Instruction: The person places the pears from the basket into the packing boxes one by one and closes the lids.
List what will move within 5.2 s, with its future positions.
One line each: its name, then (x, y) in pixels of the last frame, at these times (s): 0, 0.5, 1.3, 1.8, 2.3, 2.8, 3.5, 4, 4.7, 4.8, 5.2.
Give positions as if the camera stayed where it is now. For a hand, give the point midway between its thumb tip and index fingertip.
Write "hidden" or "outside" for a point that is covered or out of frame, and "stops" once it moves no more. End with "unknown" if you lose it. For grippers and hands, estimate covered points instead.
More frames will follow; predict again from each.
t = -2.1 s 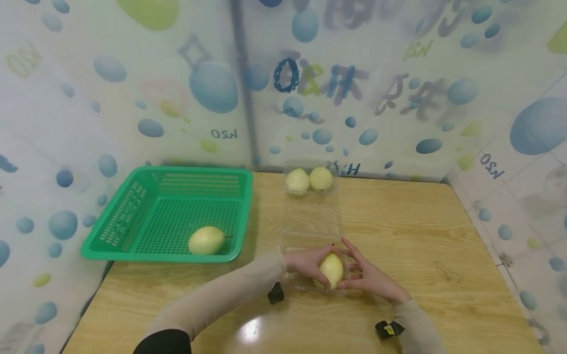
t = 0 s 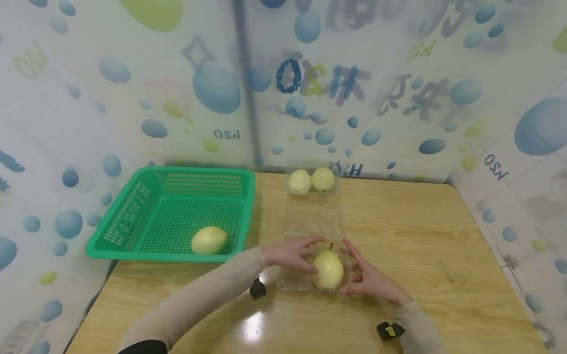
left hand: (318, 256) (308, 249) (283, 226) (267, 214) (251, 203) (237, 206) (220, 214) (212, 227) (214, 230) stops

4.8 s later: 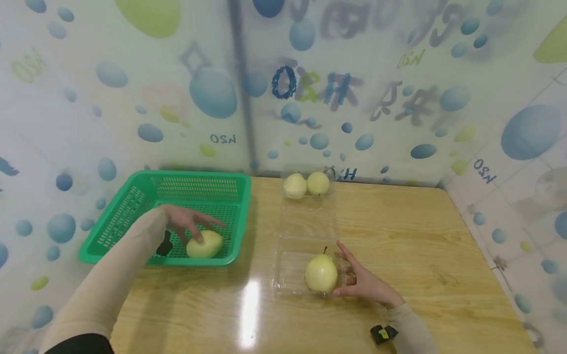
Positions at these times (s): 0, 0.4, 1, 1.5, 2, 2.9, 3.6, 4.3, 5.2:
yellow pear with stem: (205, 244) (208, 242) (211, 240) (214, 240) (209, 235) (211, 220) (224, 219) (237, 228) (259, 236)
left hand: (209, 234) (213, 233) (215, 232) (215, 237) (212, 233) (213, 217) (224, 215) (237, 225) (258, 232)

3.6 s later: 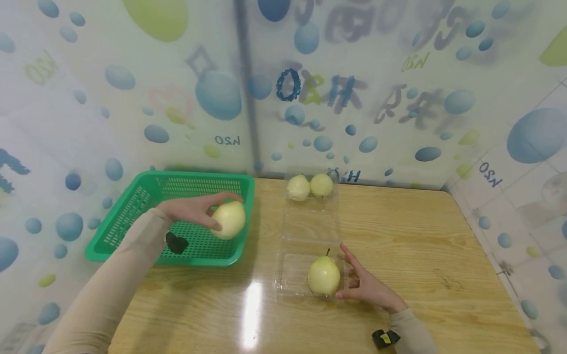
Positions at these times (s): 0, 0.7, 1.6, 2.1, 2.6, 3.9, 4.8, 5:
yellow pear with stem: (228, 219) (241, 229) (263, 236) (271, 241) (281, 249) (296, 270) stops
left hand: (228, 216) (241, 226) (261, 232) (270, 238) (281, 247) (296, 270) stops

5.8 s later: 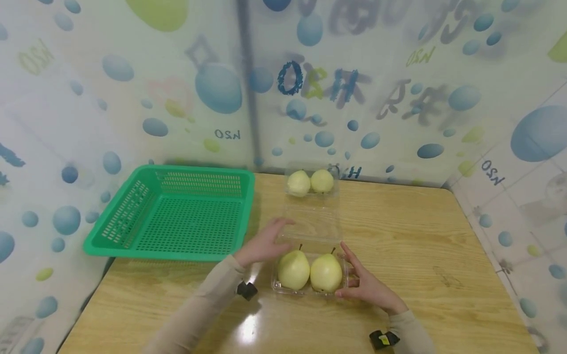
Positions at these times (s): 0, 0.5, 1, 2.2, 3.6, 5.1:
left hand: (290, 235) (281, 224) (280, 225) (283, 232) (275, 232) (278, 262)
right hand: (334, 267) (335, 267) (335, 263) (339, 232) (356, 241) (345, 270)

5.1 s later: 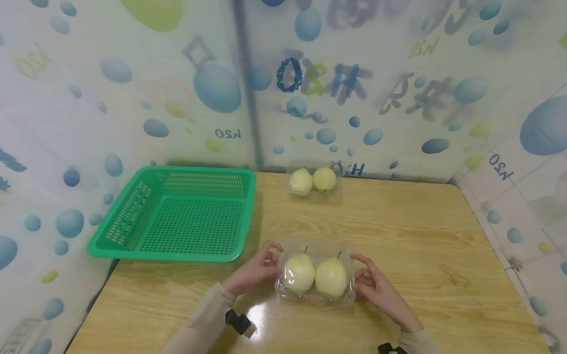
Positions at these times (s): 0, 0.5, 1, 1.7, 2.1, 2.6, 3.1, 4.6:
yellow pear with stem: (331, 277) (331, 259) (330, 247) stops
yellow pear with stem: (299, 273) (300, 254) (300, 244) stops
clear plastic clamshell box: (315, 273) (316, 255) (315, 244) stops
left hand: (279, 262) (280, 247) (279, 237) stops
right hand: (347, 269) (345, 254) (345, 247) (344, 250) (342, 246) (342, 242) stops

